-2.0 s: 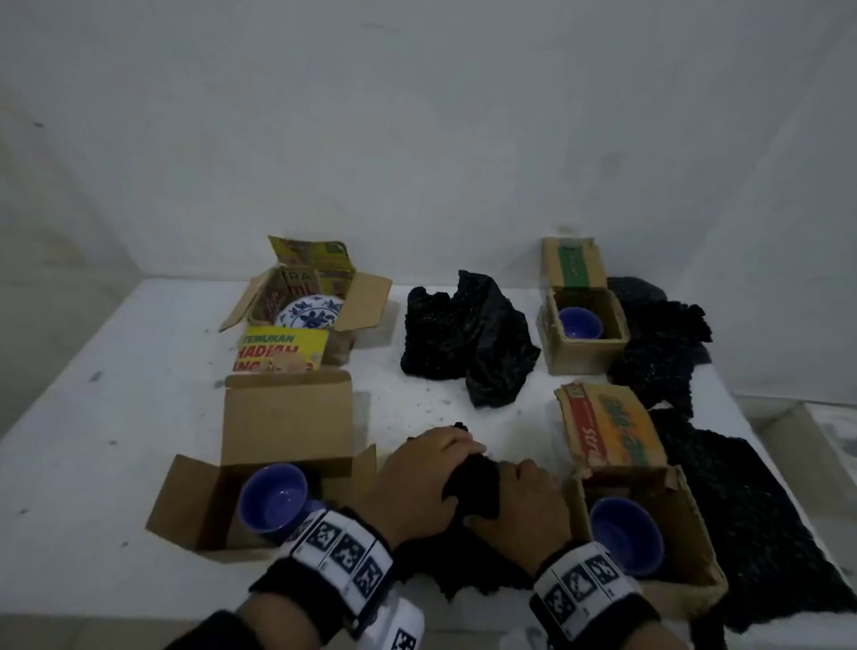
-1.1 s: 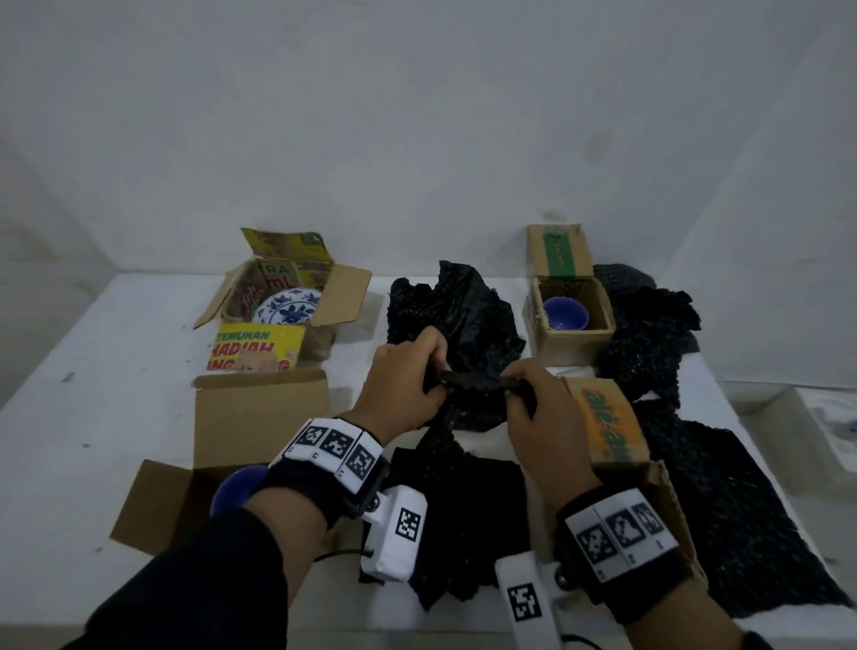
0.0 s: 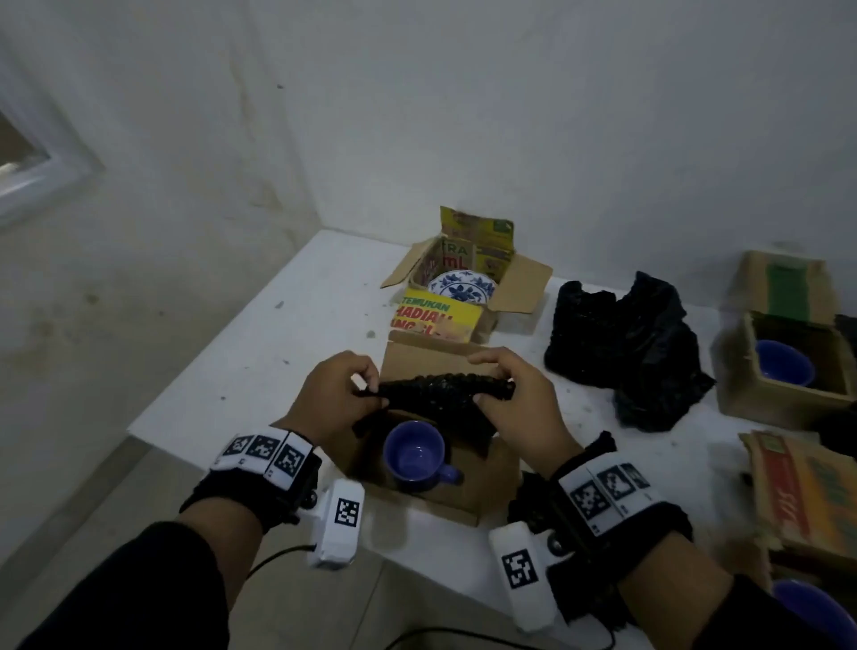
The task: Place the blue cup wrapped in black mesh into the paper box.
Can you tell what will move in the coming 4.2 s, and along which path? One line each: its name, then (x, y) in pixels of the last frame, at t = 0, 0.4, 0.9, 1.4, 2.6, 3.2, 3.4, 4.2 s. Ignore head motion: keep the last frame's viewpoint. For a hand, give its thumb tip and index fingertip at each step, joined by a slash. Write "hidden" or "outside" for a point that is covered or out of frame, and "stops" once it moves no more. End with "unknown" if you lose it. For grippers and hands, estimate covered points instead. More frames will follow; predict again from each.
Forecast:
black mesh piece: (439, 398) (375, 412) (361, 440) (361, 452) (359, 452) (362, 449) (363, 447) (370, 446)
jagged black mesh piece: (569, 556) (569, 556) (569, 556) (569, 556) (569, 556) (569, 556) (569, 556) (593, 524)
left hand: (383, 404)/(371, 394) (359, 436)/(356, 410) (340, 404)/(357, 408) (340, 405)/(361, 398) (339, 415)/(366, 416) (349, 418)/(371, 429) (348, 420)/(370, 422) (580, 485)/(592, 436)
right hand: (478, 396)/(468, 370) (409, 409)/(394, 398) (409, 412)/(382, 412) (379, 460)/(393, 468) (350, 464)/(371, 464) unknown

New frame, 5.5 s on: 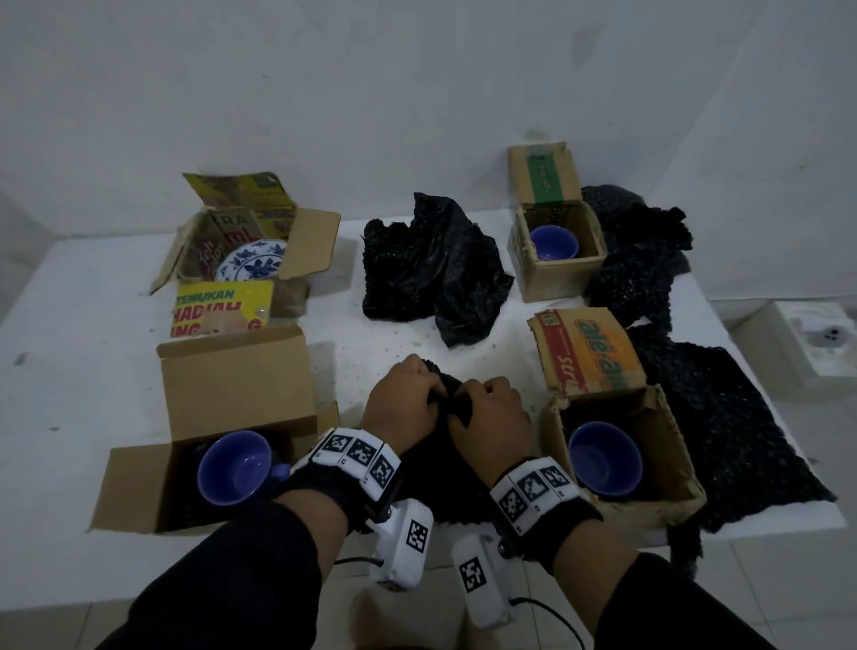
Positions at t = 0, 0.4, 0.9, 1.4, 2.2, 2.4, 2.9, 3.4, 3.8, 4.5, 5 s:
jagged black mesh piece: (449, 436) (442, 373) (365, 345) (294, 373) (291, 461) (289, 472) (296, 493) (296, 481) (296, 441) (305, 431) (284, 470)
left hand: (434, 396)/(445, 391) (428, 363)/(425, 328) (348, 332)/(331, 320) (246, 370)/(235, 355) (145, 432)/(174, 408) (128, 436)/(164, 420) (123, 451)/(175, 431) (127, 451)/(172, 428) (135, 458)/(170, 432) (140, 456)/(170, 439) (144, 446)/(168, 423)
right hand: (453, 410)/(464, 394) (465, 345)/(465, 341) (379, 321)/(382, 289) (298, 338)/(270, 322) (289, 449)/(290, 441) (285, 464)/(298, 456) (273, 479)/(261, 442) (281, 472)/(273, 439) (245, 498)/(297, 505) (260, 493)/(251, 424) (272, 459)/(252, 430)

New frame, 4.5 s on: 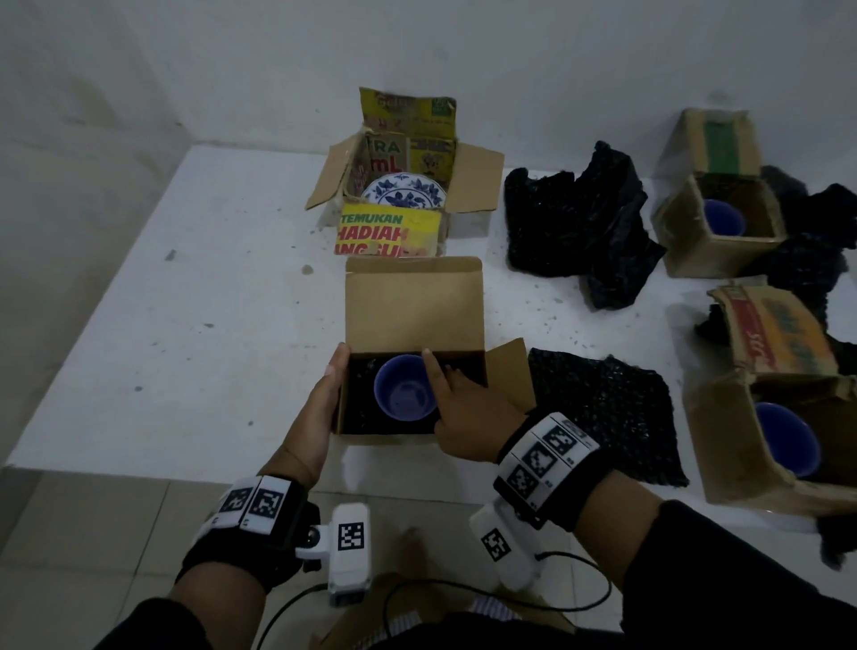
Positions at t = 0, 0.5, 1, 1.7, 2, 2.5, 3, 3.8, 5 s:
jagged black mesh piece: (463, 366) (455, 397) (466, 385) (466, 385) (466, 385) (466, 385) (466, 385) hidden hidden
small black mesh piece: (609, 413) (609, 413) (609, 413) (610, 409) (657, 362) (654, 287) (451, 320) (360, 394) (347, 402)
left hand: (347, 359)/(356, 349) (342, 351)/(353, 334) (637, 362)/(641, 322) (612, 426)/(594, 383) (650, 364)/(653, 349) (600, 286)/(598, 287) (393, 325)/(421, 315) (359, 397)/(346, 427) (308, 368)/(357, 368)
right hand: (433, 415)/(424, 349) (468, 383)/(441, 353) (641, 398)/(628, 357) (632, 405)/(613, 384) (661, 363)/(656, 347) (657, 309)/(663, 281) (485, 327)/(480, 308) (386, 360)/(375, 367) (361, 424)/(354, 421)

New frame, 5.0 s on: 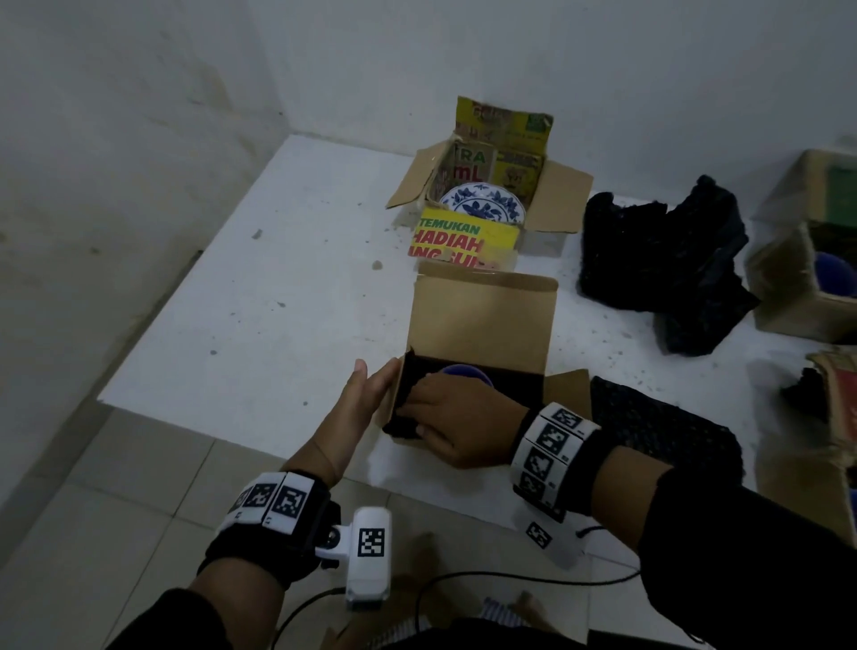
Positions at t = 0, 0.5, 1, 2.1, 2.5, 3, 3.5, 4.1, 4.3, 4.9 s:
small black mesh piece: (666, 436) (666, 436) (666, 436) (634, 467) (612, 462) (690, 423) (516, 429) (490, 425) (495, 436) (499, 437)
left hand: (371, 363)/(414, 370) (380, 364)/(400, 364) (385, 370)/(401, 364) (634, 478)/(642, 425) (612, 473)/(613, 425) (687, 421)/(707, 411) (497, 413)/(503, 401) (382, 371)/(423, 363) (376, 368)/(416, 360) (382, 375)/(417, 367)
right hand: (414, 427)/(405, 422) (419, 422)/(434, 411) (407, 418)/(419, 392) (643, 484)/(634, 437) (614, 472)/(609, 440) (697, 414)/(704, 411) (554, 411)/(531, 414) (484, 441)/(503, 453) (471, 443)/(505, 472) (491, 454)/(506, 464)

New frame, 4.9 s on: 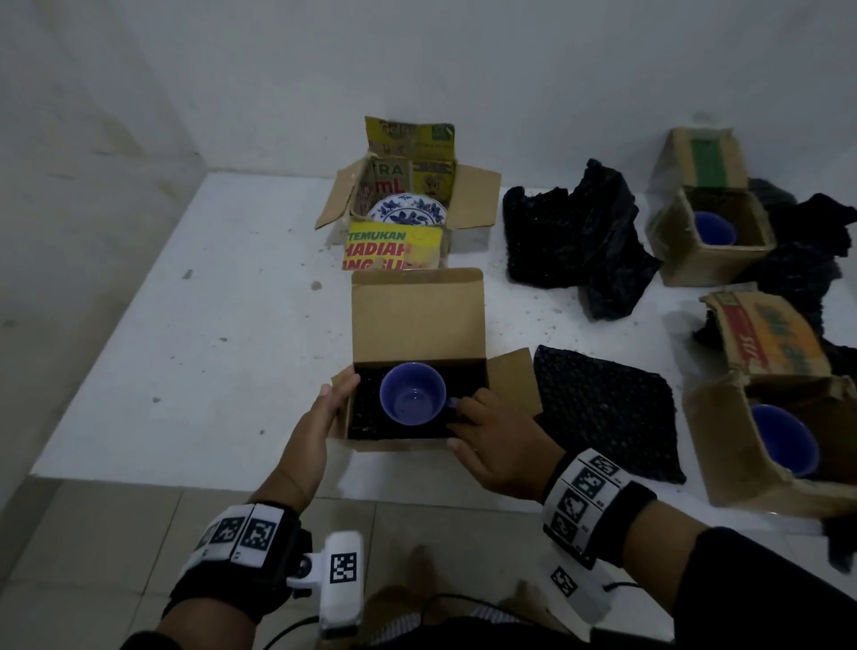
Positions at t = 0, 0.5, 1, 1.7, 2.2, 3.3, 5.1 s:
rectangular black mesh sheet: (609, 410) (609, 410) (609, 410) (617, 411) (581, 423) (452, 344) (427, 368)
left hand: (330, 384)/(364, 371) (332, 392)/(362, 373) (336, 384)/(362, 371) (649, 387)/(651, 361) (564, 409)/(549, 384) (403, 339)/(371, 291) unknown
right hand: (446, 438)/(464, 447) (452, 411)/(444, 383) (445, 411)/(435, 373) (632, 425)/(648, 375) (632, 441)/(642, 396) (533, 351)/(518, 303) (366, 419)/(367, 408)

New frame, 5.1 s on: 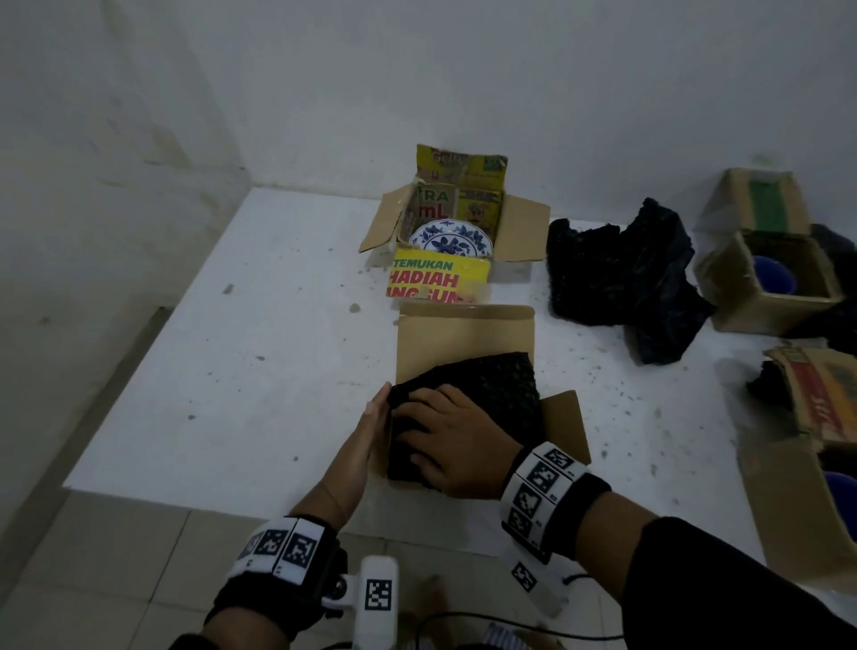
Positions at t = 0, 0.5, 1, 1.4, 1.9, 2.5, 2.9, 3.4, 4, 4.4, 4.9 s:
rectangular black mesh sheet: (469, 405) (472, 406) (472, 410) (473, 411) (457, 429) (457, 433) (453, 431) (447, 430) (438, 432) (446, 433) (473, 431)
right hand: (410, 459)/(408, 445) (407, 468)/(406, 418) (408, 460)/(419, 427) (413, 456)/(411, 423) (459, 474)/(452, 387) (464, 471)/(446, 402) (446, 470)/(447, 383) (443, 476)/(449, 393) (435, 471)/(442, 408) (429, 463)/(458, 413) (411, 462)/(428, 462)

